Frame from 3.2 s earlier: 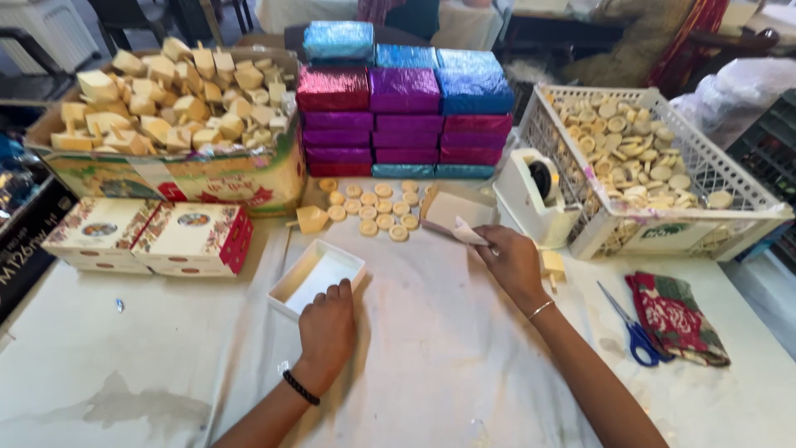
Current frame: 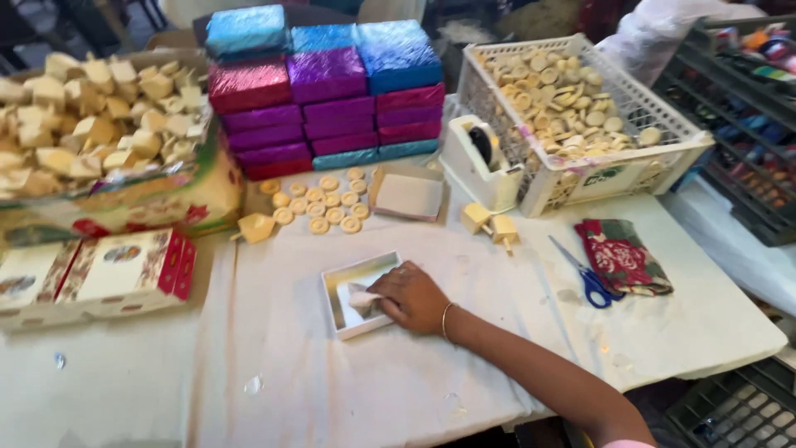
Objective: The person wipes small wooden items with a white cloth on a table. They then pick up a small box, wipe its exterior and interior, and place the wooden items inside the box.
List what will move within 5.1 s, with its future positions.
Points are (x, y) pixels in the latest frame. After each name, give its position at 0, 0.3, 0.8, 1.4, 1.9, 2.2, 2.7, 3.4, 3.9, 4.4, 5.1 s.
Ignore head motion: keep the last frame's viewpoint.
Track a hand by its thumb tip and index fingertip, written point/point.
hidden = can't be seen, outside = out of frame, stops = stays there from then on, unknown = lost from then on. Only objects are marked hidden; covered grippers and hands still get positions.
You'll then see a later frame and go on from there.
white wiping cloth: (363, 299) (376, 291) (350, 327) (353, 338) (369, 336) (377, 331) (378, 333) (379, 335) (379, 329) (375, 329) (372, 330)
left hand: outside/(432, 426) (374, 343)/(382, 288) (352, 343)/(329, 263) (362, 345)/(329, 264) (362, 347)/(332, 264) (363, 345)/(331, 265) (361, 345)/(337, 266) (359, 344)/(342, 269) (359, 343)/(343, 271) (359, 342)/(346, 273) (353, 345)/(345, 275)
right hand: (384, 302)/(372, 293) (384, 300)/(371, 289) (371, 342)/(353, 310) (366, 343)/(356, 327) (384, 339)/(371, 326) (394, 334)/(384, 321) (393, 337)/(379, 325) (394, 336)/(390, 327) (397, 329)/(394, 323) (389, 332)/(392, 323) (387, 335)/(388, 324)

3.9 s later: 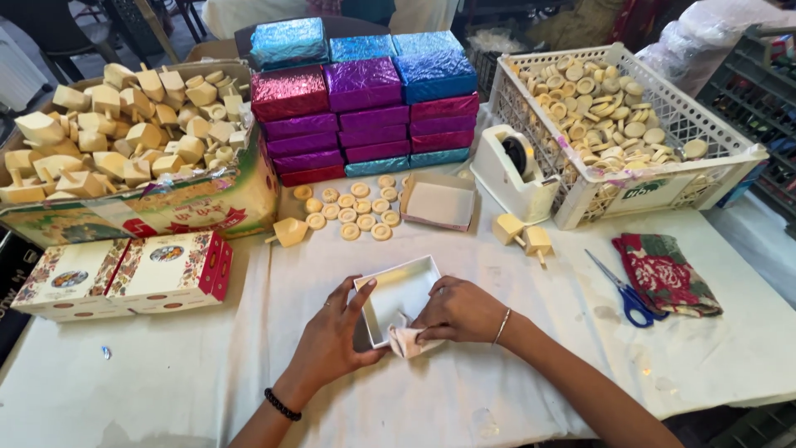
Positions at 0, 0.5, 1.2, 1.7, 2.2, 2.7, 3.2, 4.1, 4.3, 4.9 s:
right hand: (424, 340)/(421, 333) (416, 343)/(418, 333) (413, 345)/(414, 334) (411, 344)/(411, 334) (411, 341)/(409, 330) (410, 340)/(409, 329) (408, 342)/(407, 329) (408, 340)/(407, 327) (406, 346)/(394, 333) (407, 342)/(396, 330)

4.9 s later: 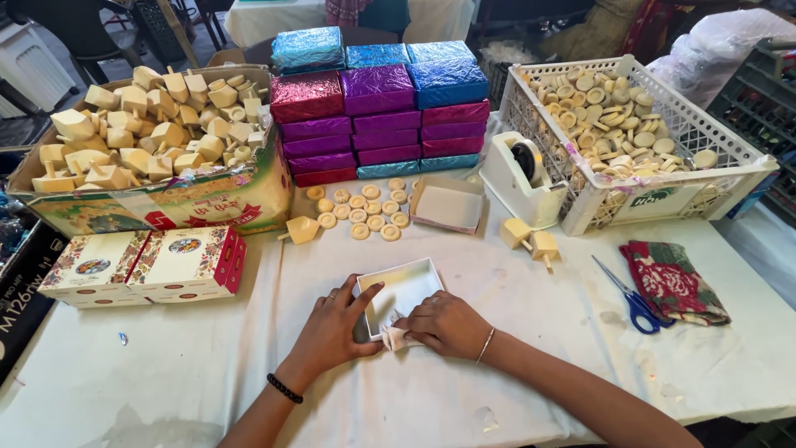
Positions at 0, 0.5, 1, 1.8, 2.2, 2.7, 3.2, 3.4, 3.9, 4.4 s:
small white open box: (400, 296) (401, 297) (400, 297) (403, 300) (409, 302) (389, 273) (402, 285) (402, 284) (407, 282) (422, 300)
white wiping cloth: (396, 335) (395, 336) (395, 337) (410, 339) (454, 247) (439, 261) (432, 258) (418, 274) (467, 246) (405, 314)
left hand: (380, 350)/(379, 283) (380, 350)/(379, 288) (381, 349)/(382, 287) (388, 351)/(384, 287) (392, 351)/(383, 292) (374, 330)/(370, 279) (375, 314)/(397, 303) (376, 317)/(405, 305) (379, 327)/(388, 283) (399, 349)/(390, 306)
right hand: (410, 339)/(399, 327) (409, 340)/(400, 329) (409, 342)/(401, 331) (426, 344)/(413, 333) (466, 260)/(465, 246) (450, 271)/(439, 263) (453, 277)/(436, 251) (439, 291)/(418, 272) (480, 253)/(477, 230) (426, 322)/(408, 307)

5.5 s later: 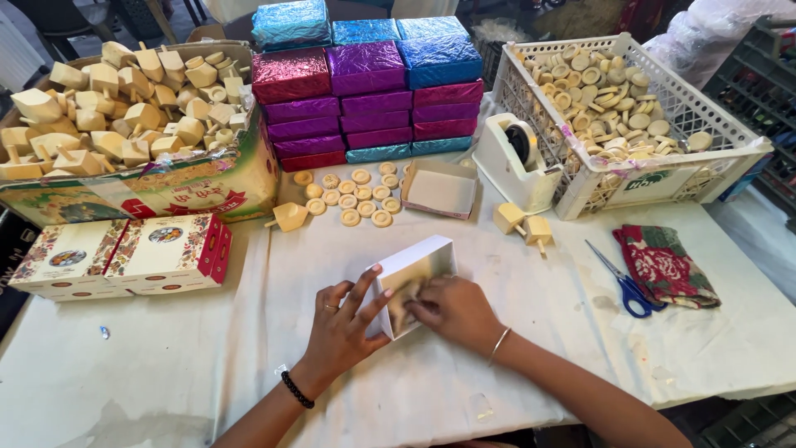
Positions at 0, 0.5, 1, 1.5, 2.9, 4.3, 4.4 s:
small white open box: (414, 284) (398, 274) (393, 259) (403, 271) (397, 279) (372, 256) (379, 264)
white wiping cloth: (412, 302) (472, 234) (393, 300) (426, 250) (440, 245) (427, 353) (456, 361)
left hand: (387, 335)/(387, 287) (379, 329)/(377, 309) (368, 309)/(377, 299) (368, 314)/(380, 304) (353, 296)/(366, 287) (348, 318)/(372, 300) (355, 316)/(376, 303)
right hand: (412, 308)/(423, 307) (480, 231)/(476, 218) (418, 329)/(402, 327) (458, 275)/(433, 270) (455, 252)/(439, 229) (430, 351)/(415, 340) (462, 354)/(442, 345)

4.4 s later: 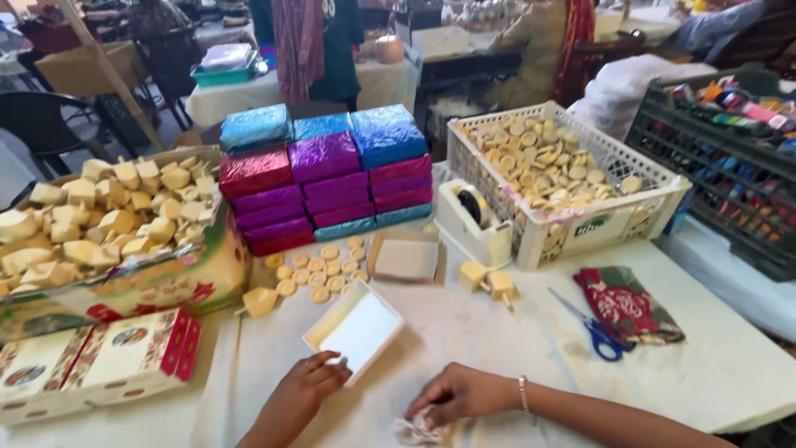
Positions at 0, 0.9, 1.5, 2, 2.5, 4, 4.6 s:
small white open box: (354, 331) (389, 335) (389, 335) (389, 335) (389, 335) (374, 333) (372, 338)
white wiping cloth: (419, 429) (473, 375) (463, 391) (444, 387) (455, 303) stops
wooden spinning top: (473, 275) hidden hidden (349, 278) (319, 345) (336, 313) (341, 334)
wooden spinning top: (501, 286) (512, 285) (475, 269) (386, 327) (375, 321) (325, 339) (325, 339)
left hand: (323, 390)/(344, 374) (506, 280)/(522, 282) (457, 277)/(482, 257) (355, 301)/(345, 264) (324, 363)/(325, 330) (336, 373)/(309, 315) (347, 374)/(310, 318)
right hand: (428, 421)/(409, 412) (470, 388)/(456, 380) (472, 394)/(455, 386) (463, 385)/(450, 376) (418, 321)/(394, 313) (349, 318)/(327, 308) (350, 332)/(336, 330)

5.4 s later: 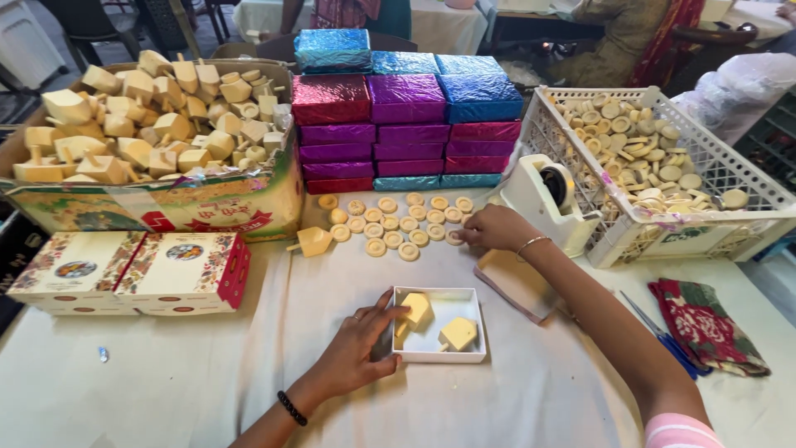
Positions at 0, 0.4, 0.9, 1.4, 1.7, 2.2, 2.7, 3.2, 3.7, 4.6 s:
small white open box: (438, 324) (438, 325) (343, 320) (323, 336) (323, 336) (316, 327) (302, 305) stops
white wiping cloth: (593, 307) (593, 307) (641, 326) (580, 405) (565, 406) (577, 375) (589, 343) (601, 312) (567, 294) (510, 270)
shallow cardboard box lid: (515, 286) (515, 286) (515, 286) (515, 286) (515, 286) (575, 282) (637, 304) (632, 317) stops
wooden spinning top: (414, 311) (414, 311) (334, 300) (312, 317) (312, 317) (303, 309) (302, 282) stops
wooden spinning top: (458, 333) (458, 333) (369, 339) (340, 348) (340, 348) (329, 336) (294, 319) (286, 321) stops
small round wooden disc: (408, 251) (408, 251) (408, 251) (408, 251) (408, 251) (408, 251) (408, 251) (408, 251) (422, 265) (450, 316)
left hand: (397, 363)/(402, 302) (392, 351)/(406, 319) (278, 347)/(300, 318) (417, 433)/(430, 381) outside/(433, 402) (351, 373)/(336, 337) (289, 365)/(290, 342) (370, 312)/(385, 291) (413, 276)/(419, 267) (450, 325)/(451, 307)
right hand: (457, 236)/(474, 242) (500, 233)/(496, 228) (603, 335)/(595, 304) (550, 388)/(520, 374) (550, 393)/(516, 378) (572, 330)/(589, 328) (594, 335)/(614, 337) (520, 302)/(518, 298) (548, 249)/(517, 250) (489, 275)/(492, 275)

